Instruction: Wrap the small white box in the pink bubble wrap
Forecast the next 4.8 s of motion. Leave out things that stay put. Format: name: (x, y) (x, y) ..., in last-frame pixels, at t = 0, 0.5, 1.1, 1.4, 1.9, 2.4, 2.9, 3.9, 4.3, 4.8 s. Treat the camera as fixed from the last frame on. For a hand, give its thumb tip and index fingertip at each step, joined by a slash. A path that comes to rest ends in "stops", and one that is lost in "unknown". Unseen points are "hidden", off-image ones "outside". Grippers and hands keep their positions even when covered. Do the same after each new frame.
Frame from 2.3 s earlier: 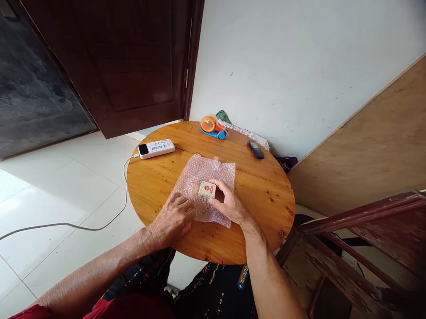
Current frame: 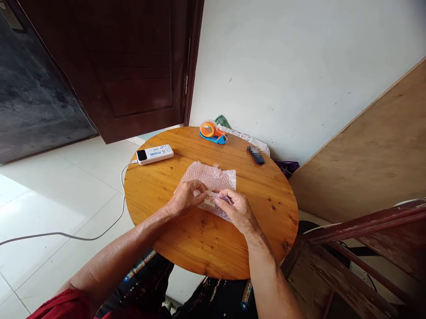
left hand: (204, 195)/(204, 197) (203, 196)/(205, 199) (199, 189)/(203, 188) (210, 209)/(216, 210) (210, 208)/(213, 206) (190, 195)/(194, 177) (192, 197)/(199, 194) (182, 193)/(178, 187) (180, 194)/(175, 195) (204, 194)/(200, 194)
right hand: (215, 198)/(217, 201) (216, 197)/(219, 202) (215, 194)/(216, 192) (215, 193)/(215, 193) (230, 193)/(223, 193) (213, 207)/(206, 198) (211, 205)/(202, 195) (210, 203)/(202, 197) (209, 202)/(200, 197) (209, 202)/(204, 191)

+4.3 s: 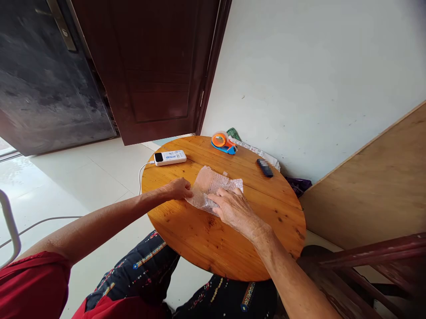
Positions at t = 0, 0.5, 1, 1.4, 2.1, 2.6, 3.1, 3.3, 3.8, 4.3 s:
pink bubble wrap sheet: (213, 189) (222, 188) (227, 195) (228, 199) (228, 197) (223, 193) stops
left hand: (190, 196)/(186, 196) (214, 198)/(209, 198) (212, 206)/(217, 210) (218, 210)/(219, 207) (216, 209)/(214, 209) (217, 210)/(216, 211) (219, 203)/(218, 210) (220, 203)/(218, 209) (218, 205)/(221, 194) (219, 209)/(224, 194)
right hand: (217, 207)/(209, 201) (217, 206)/(213, 196) (230, 212)/(229, 193) (237, 212)/(247, 203) (231, 205)/(239, 196) (225, 198)/(230, 191) (228, 199)/(229, 193) (226, 199)/(228, 192) (226, 206)/(223, 192) (236, 196)/(238, 190)

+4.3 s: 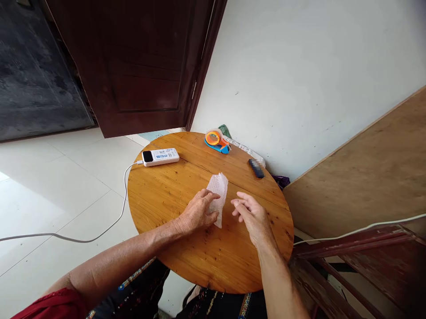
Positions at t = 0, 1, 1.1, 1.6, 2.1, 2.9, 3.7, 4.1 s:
pink bubble wrap sheet: (217, 198) (216, 202) (217, 202) (218, 199) (219, 194) (217, 216) (214, 207) (214, 204)
left hand: (213, 213)/(219, 197) (213, 214)/(221, 206) (214, 215)/(221, 207) (215, 215)/(221, 205) (214, 214)/(221, 208) (212, 211)/(212, 206) (215, 199)/(206, 204) (214, 206)/(213, 186)
right hand: (232, 200)/(232, 193) (217, 197)/(212, 196) (221, 194)/(220, 196) (230, 189)/(231, 192) (222, 184)/(223, 184) (221, 219)/(217, 216) (216, 198)/(215, 199) (220, 192)/(221, 181)

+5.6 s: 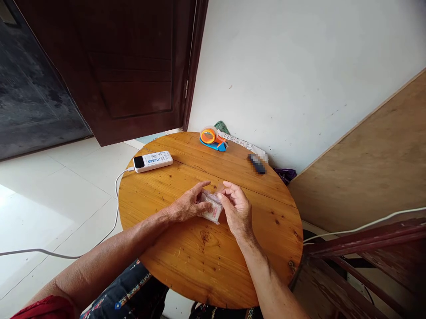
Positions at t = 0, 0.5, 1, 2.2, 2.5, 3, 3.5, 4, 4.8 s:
left hand: (213, 205)/(211, 183) (211, 201)/(211, 185) (211, 198)/(210, 185) (213, 204)/(214, 184) (208, 200)/(210, 182) (203, 193)/(205, 187) (204, 202)/(210, 204) (203, 202)/(209, 204) (195, 187)/(198, 188)
right hand: (220, 193)/(223, 184) (218, 198)/(219, 187) (219, 206)/(214, 191) (213, 212)/(211, 191) (213, 212)/(212, 191) (213, 212)/(212, 201) (213, 211)/(211, 203) (213, 211)/(213, 200) (223, 205)/(221, 200)

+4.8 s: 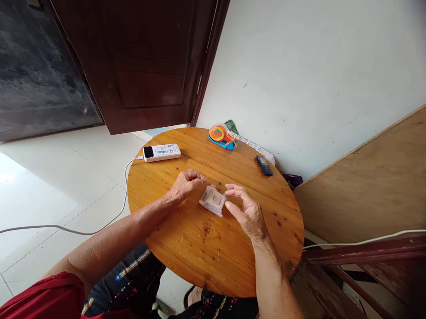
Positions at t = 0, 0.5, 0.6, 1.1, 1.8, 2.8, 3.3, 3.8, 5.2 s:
small white box with red logo: (214, 201) (214, 201) (215, 201) (213, 202) (211, 217) (214, 209) stops
pink bubble wrap sheet: (213, 200) (213, 201) (214, 201) (213, 201) (219, 207) (214, 209) (217, 207) (216, 208) (215, 200)
left hand: (202, 181)/(205, 182) (205, 192)/(210, 188) (206, 194)/(212, 184) (208, 198)/(215, 180) (216, 205)/(224, 185) (215, 201)/(225, 187) (212, 183)/(213, 175) (216, 200)/(210, 184) (201, 179)/(203, 169)
right hand: (228, 201)/(227, 196) (223, 199)/(221, 202) (228, 196)/(225, 200) (221, 202)/(215, 199) (250, 187)/(244, 188) (221, 193)/(227, 195) (246, 186)/(240, 191) (232, 191)/(232, 196) (238, 191)/(243, 185)

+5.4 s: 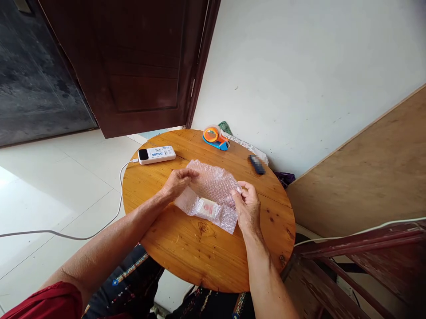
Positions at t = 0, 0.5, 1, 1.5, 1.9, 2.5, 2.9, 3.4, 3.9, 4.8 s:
small white box with red logo: (208, 208) (208, 208) (208, 208) (210, 207) (257, 211) (259, 210) (259, 210) (259, 210) (259, 210) (212, 196)
pink bubble wrap sheet: (210, 195) (211, 196) (200, 212) (199, 211) (199, 211) (204, 199) (200, 203) stops
left hand: (193, 180)/(199, 176) (206, 192)/(206, 185) (201, 264)/(204, 267) (205, 252)/(204, 247) (203, 252)/(204, 247) (201, 231)/(201, 229) (199, 238)/(199, 234) (202, 237)/(201, 230) (218, 241)/(219, 221) (219, 240)/(218, 223)
right hand: (232, 189)/(236, 183) (229, 193)/(227, 191) (227, 197)/(224, 193) (212, 212)/(212, 201) (258, 214)/(265, 203) (235, 199)/(236, 190) (225, 198)/(222, 187) (221, 221)/(214, 208) (229, 219)/(220, 208) (208, 198)/(211, 190)

